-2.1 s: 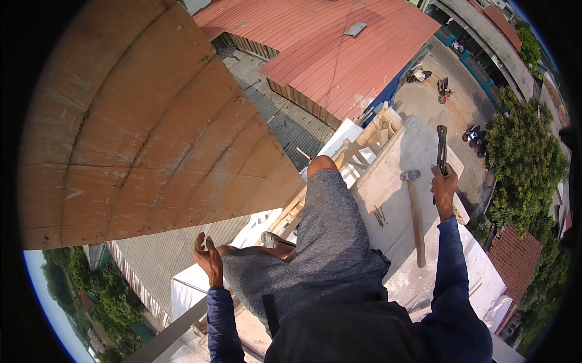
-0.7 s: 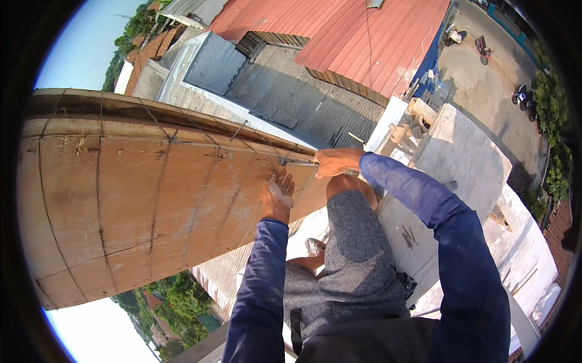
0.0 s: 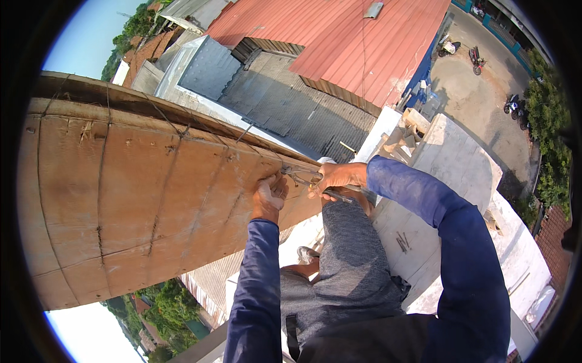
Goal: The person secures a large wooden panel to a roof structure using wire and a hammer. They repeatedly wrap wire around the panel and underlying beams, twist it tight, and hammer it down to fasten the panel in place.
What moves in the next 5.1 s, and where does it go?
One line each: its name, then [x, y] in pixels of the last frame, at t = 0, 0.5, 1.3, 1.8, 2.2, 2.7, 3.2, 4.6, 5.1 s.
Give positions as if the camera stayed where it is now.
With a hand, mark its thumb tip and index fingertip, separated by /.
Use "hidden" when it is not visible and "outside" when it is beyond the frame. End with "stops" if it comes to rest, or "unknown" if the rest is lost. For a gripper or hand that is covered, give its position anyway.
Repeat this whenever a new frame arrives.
metal pincers: [311, 182] [309, 180] [309, 175] [311, 186] [324, 189] [316, 182] [315, 175] [304, 184] [306, 184]
left hand: [271, 176]/[276, 173] [267, 177]/[274, 178] [257, 153]/[251, 138] [251, 148]/[239, 142] [255, 157]/[239, 149] [255, 152]/[248, 146] [258, 152]/[253, 143] [249, 156]/[245, 147] [249, 158]/[244, 150]
right hand: [312, 196]/[322, 194] [324, 194]/[326, 186] [329, 191]/[327, 176] [322, 195]/[324, 197] [338, 209]/[337, 204] [333, 199]/[324, 184] [327, 193]/[318, 178] [314, 202]/[319, 195] [312, 189]/[319, 198]

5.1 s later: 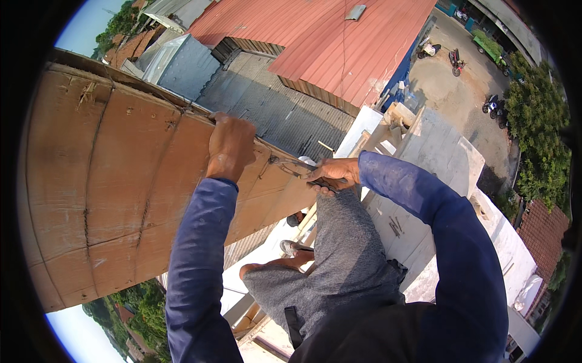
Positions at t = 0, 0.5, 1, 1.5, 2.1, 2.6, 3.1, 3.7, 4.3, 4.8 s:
metal pincers: [298, 172] [293, 177] [298, 173] [302, 166] [283, 133] [300, 170] [300, 167] [290, 179] [259, 190] [292, 185]
right hand: [305, 177]/[312, 185] [303, 196]/[308, 185] [314, 182]/[318, 188] [320, 176]/[313, 161] [295, 108]/[286, 109] [309, 183]/[317, 190] [323, 180]/[317, 158] [291, 195]/[303, 207] [249, 196]/[247, 212] [289, 210]/[296, 208]

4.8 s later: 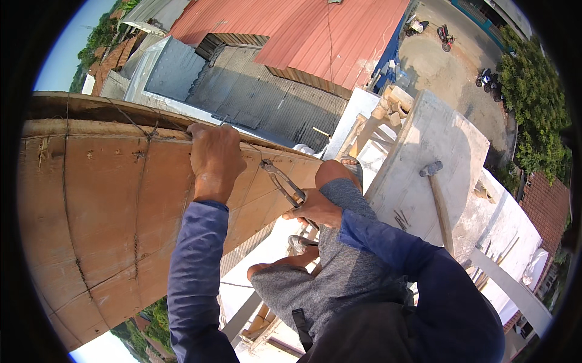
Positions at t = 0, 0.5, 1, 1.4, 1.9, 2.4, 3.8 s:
metal pincers: [287, 186] [294, 163] [295, 166] [294, 163] [295, 167] [292, 165] [289, 178]
right hand: [287, 214]/[294, 210] [318, 175]/[317, 173] [304, 175]/[313, 181] [309, 177]/[319, 173] [301, 177]/[314, 179] [316, 178]/[306, 154] [291, 184]/[298, 195]

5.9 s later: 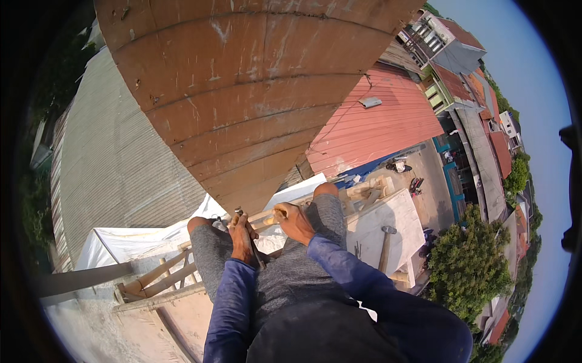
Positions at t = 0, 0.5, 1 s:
metal pincers: [248, 236] [204, 226] [178, 226]
left hand: [245, 214]/[246, 218] [191, 218]/[197, 224] [161, 212]/[165, 219]
right hand: [276, 212]/[278, 211] [299, 154]/[301, 152] [286, 151]/[291, 149]

